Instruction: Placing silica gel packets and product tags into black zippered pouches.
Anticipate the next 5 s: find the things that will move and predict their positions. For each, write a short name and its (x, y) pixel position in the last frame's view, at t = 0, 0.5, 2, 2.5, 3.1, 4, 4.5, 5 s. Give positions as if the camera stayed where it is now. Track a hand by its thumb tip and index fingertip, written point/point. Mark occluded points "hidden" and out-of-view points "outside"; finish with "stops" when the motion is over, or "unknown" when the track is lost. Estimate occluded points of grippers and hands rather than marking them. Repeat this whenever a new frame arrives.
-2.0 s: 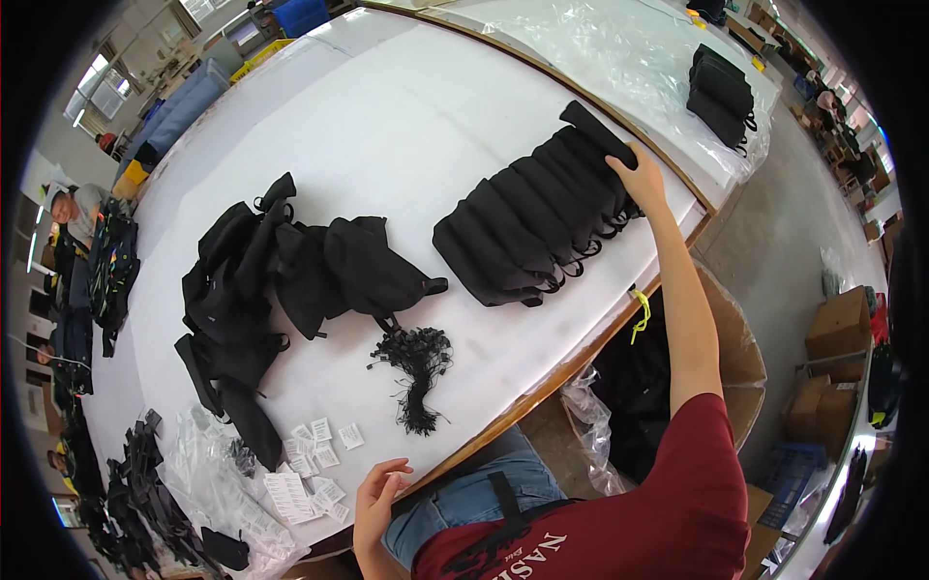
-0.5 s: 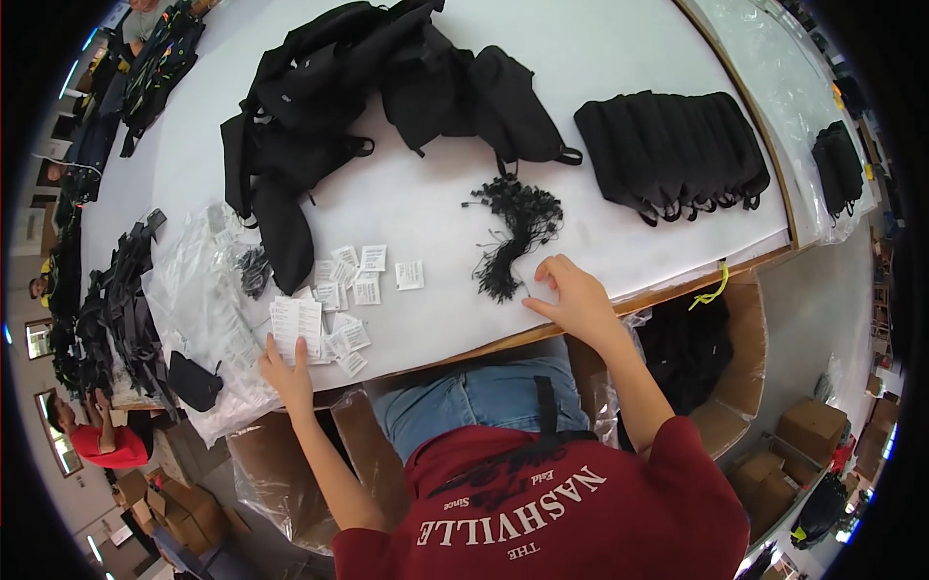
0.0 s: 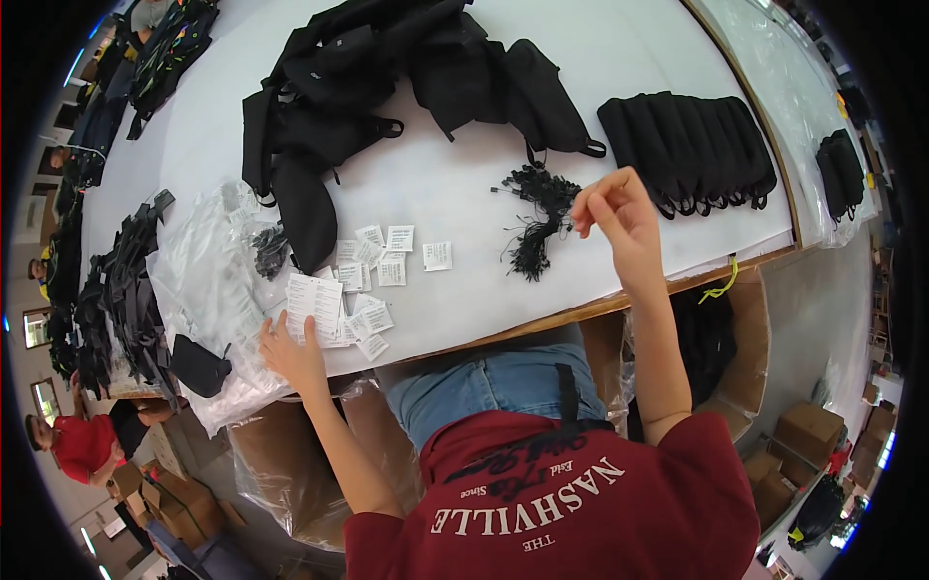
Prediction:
black zippered pouch: (337, 133) (337, 133) (337, 133) (337, 133) (337, 133) (383, 226) (391, 245) (391, 245)
black and white product tags: (312, 304) (309, 306) (445, 323) (469, 343) (465, 293) (441, 296) (427, 297) (457, 280)
black tag string: (570, 220) hidden (453, 283) (471, 304) (485, 270) (437, 276) (430, 279) (457, 291)
left hand: (310, 320)/(279, 315) (309, 305)/(279, 301) (453, 308)/(442, 302) (443, 327)/(453, 323) (451, 198)/(451, 198) (427, 286)/(414, 282) (368, 295)/(366, 291) (445, 315)/(443, 310)
right hand: (590, 196)/(592, 198) (558, 153)/(563, 139) (459, 290)/(460, 237) (478, 303)/(480, 294) (486, 284)/(489, 289) (445, 280)/(444, 272) (468, 268)/(465, 255) (473, 279)/(466, 268)

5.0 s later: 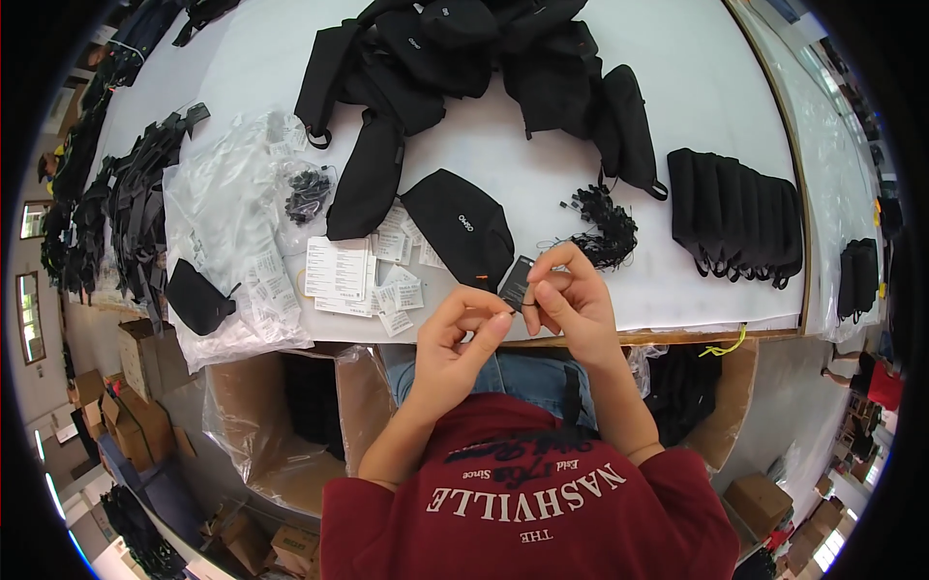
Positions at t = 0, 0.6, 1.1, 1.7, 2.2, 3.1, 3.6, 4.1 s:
black zippered pouch: (459, 228) (459, 228) (459, 228) (459, 228) (459, 228) (471, 287) (469, 306) (477, 292)
black and white product tags: (517, 284) (533, 320) (530, 327) (539, 356) (546, 381) stops
black tag string: (520, 297) (513, 302) (511, 304) (504, 321) hidden hidden hidden hidden
left hand: (501, 317)/(499, 312) (509, 318)/(507, 320) (506, 323)/(502, 326) (509, 328)/(498, 316) (520, 353)/(513, 354) (466, 309)/(475, 290) (463, 327)/(468, 313) (473, 337)/(480, 312)
right hand: (540, 291)/(534, 277) (524, 294)/(517, 284) (523, 302)/(518, 280) (514, 318)/(515, 305) (489, 258)/(489, 251) (518, 314)/(521, 303) (515, 308)/(517, 300) (518, 272)/(519, 245)

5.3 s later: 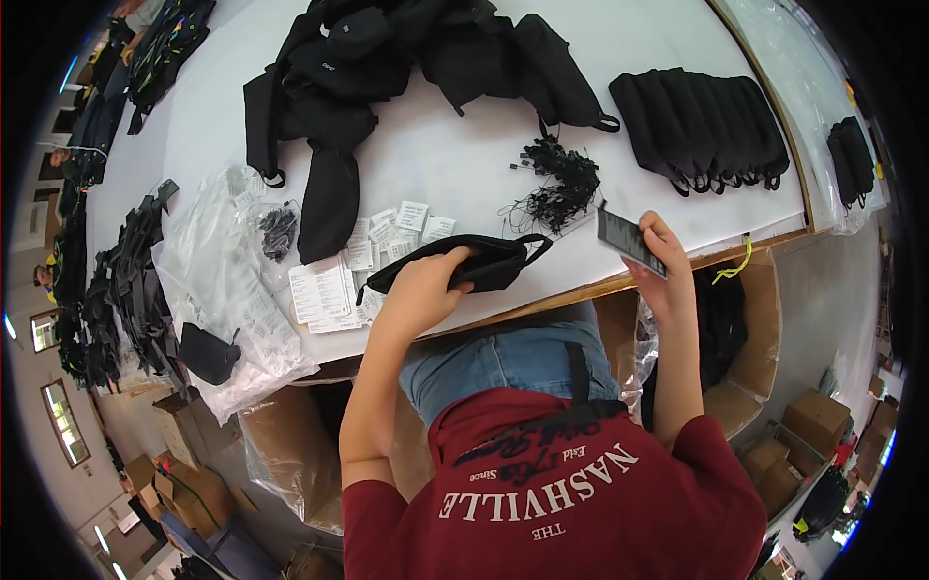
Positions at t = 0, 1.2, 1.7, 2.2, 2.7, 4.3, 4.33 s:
black zippered pouch: (453, 264) (500, 317) (474, 336) (478, 336) (409, 304) (457, 314) (456, 314)
black and white product tags: (631, 241) (467, 291) hidden hidden hidden hidden hidden
left hand: (469, 288)/(473, 256) (486, 350)/(482, 332) (486, 353)/(482, 342) (383, 296)/(373, 285) (372, 346)/(364, 291) (462, 322)/(453, 288) (462, 322)/(452, 287)
right hand: (652, 230)/(633, 207) (500, 277)/(513, 279) (508, 348)/(517, 330) (518, 347)/(528, 330) (472, 330)/(471, 315) (476, 229)/(463, 204) (477, 231)/(469, 207)

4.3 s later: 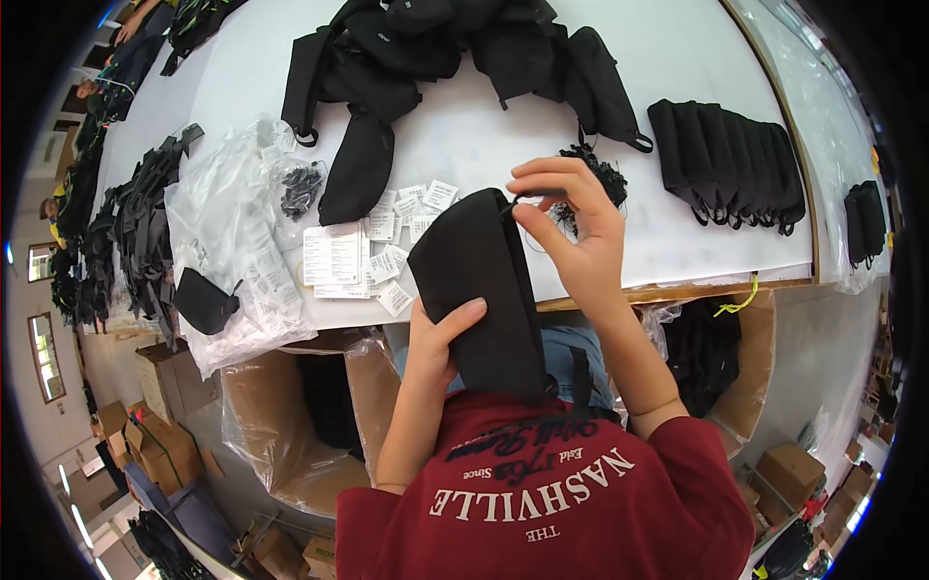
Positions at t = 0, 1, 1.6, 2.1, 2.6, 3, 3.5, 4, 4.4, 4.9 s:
black zippered pouch: (482, 290) (405, 247) (484, 283) (501, 297) (523, 298) (545, 280) (678, 189) (803, 131) (787, 144) (784, 155)
left hand: (480, 304)/(473, 269) (381, 236)/(403, 225) (424, 292)/(369, 243) (434, 297)/(426, 275) (465, 320)/(460, 286) (457, 289)/(446, 251) (462, 278)/(458, 240) (436, 267)/(432, 241) (415, 269)/(412, 247) (318, 262)/(279, 254)
right hand: (516, 212)/(512, 187) (501, 336)/(495, 316) (526, 304)/(509, 249) (567, 305)/(550, 272) (575, 321)/(570, 293) (566, 332)/(573, 290) (687, 230)/(699, 208) (801, 161)/(813, 162) (783, 176)/(796, 154) (764, 188)/(766, 165)

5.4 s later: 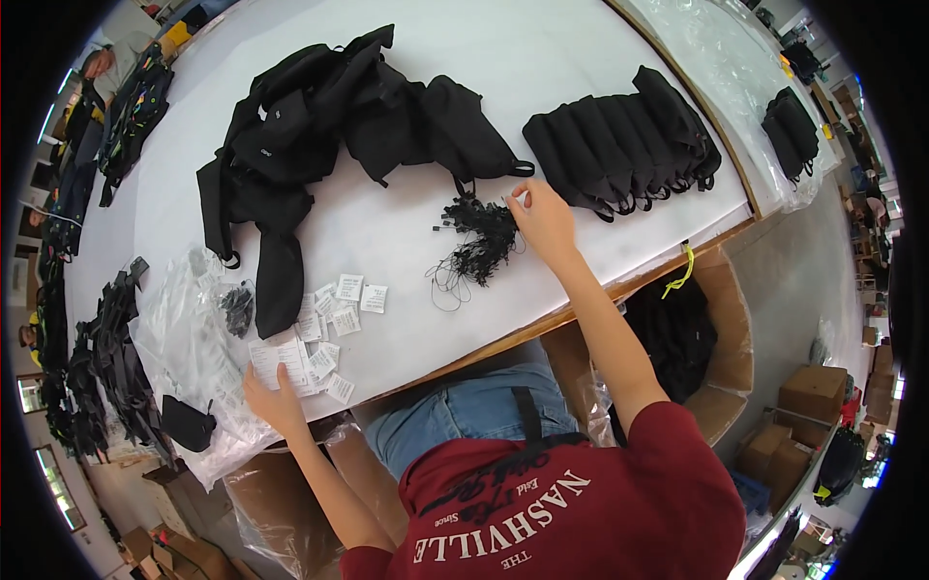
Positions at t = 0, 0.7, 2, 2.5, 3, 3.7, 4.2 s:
black and white product tags: (276, 362) (358, 356) (408, 399) (430, 324) (450, 328) (460, 322) (446, 330)
black tag string: (509, 202) (453, 292) (419, 354) (447, 296) (466, 308) (476, 307) (462, 313)
black zippered pouch: hidden hidden hidden (257, 180) (244, 169) (259, 188) (263, 224)
black zippered pouch: hidden (276, 210) (276, 210) (276, 210) (276, 210) (385, 261) (405, 266)
black zippered pouch: (279, 283) (279, 283) (279, 283) (279, 283) (279, 283) (304, 252) (324, 273)
left hand: (280, 365)/(249, 364) (399, 356)/(348, 321) (408, 359)/(416, 355) (272, 195)/(260, 218) (265, 184)/(257, 182) (313, 282)/(332, 245) (285, 261)/(257, 258)
right hand: (513, 205)/(524, 201) (458, 283)/(463, 281) (428, 357)/(429, 350) (455, 316)/(458, 325) (472, 315)/(475, 322) (479, 315)/(484, 321) (468, 322)/(471, 328)

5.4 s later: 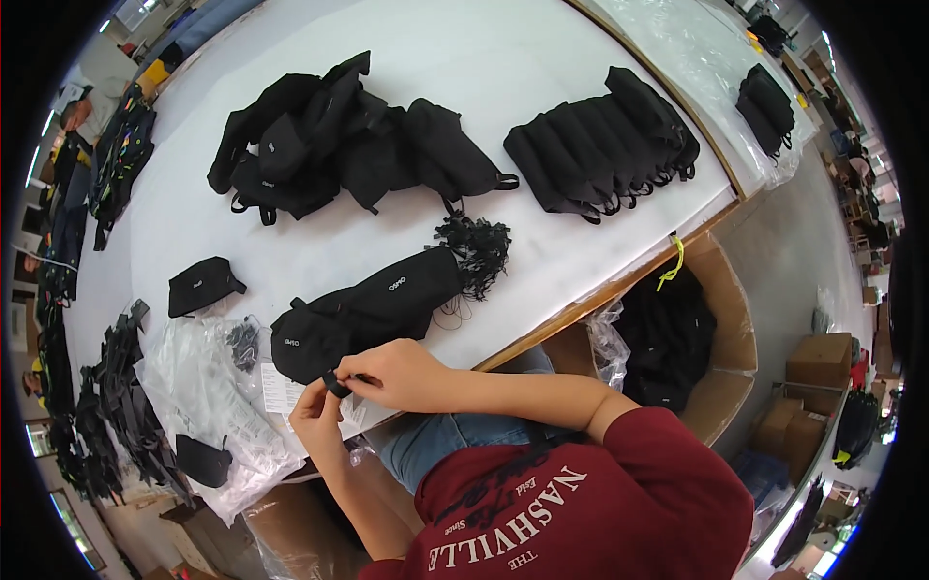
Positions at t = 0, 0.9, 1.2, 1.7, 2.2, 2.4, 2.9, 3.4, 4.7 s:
black and white product tags: hidden (365, 348) (370, 346) (375, 350) (381, 350) (412, 392) (400, 399) hidden (370, 392)
black tag string: (348, 378) (361, 368) (379, 362) (384, 372) (388, 382) (390, 386) (385, 393) (379, 403) hidden
black zippered pouch: (308, 345) (304, 353) (304, 353) (304, 353) (304, 353) (304, 353) (304, 353) (304, 353) (300, 384)
left hand: (338, 385)/(333, 373) (347, 376)/(350, 374) (374, 371)/(373, 371) (385, 380)/(381, 380) (395, 384)/(381, 381) (396, 385)/(379, 377) (391, 391)/(376, 383) (383, 400)/(370, 392) (334, 393)/(315, 386)
right hand: (349, 386)/(346, 377) (380, 351)/(383, 343) (380, 354)/(382, 357) (387, 367)/(392, 365) (396, 381)/(402, 376) (387, 385)/(397, 386) (384, 391)/(399, 391) (379, 404)/(392, 402) (330, 375)/(328, 362)

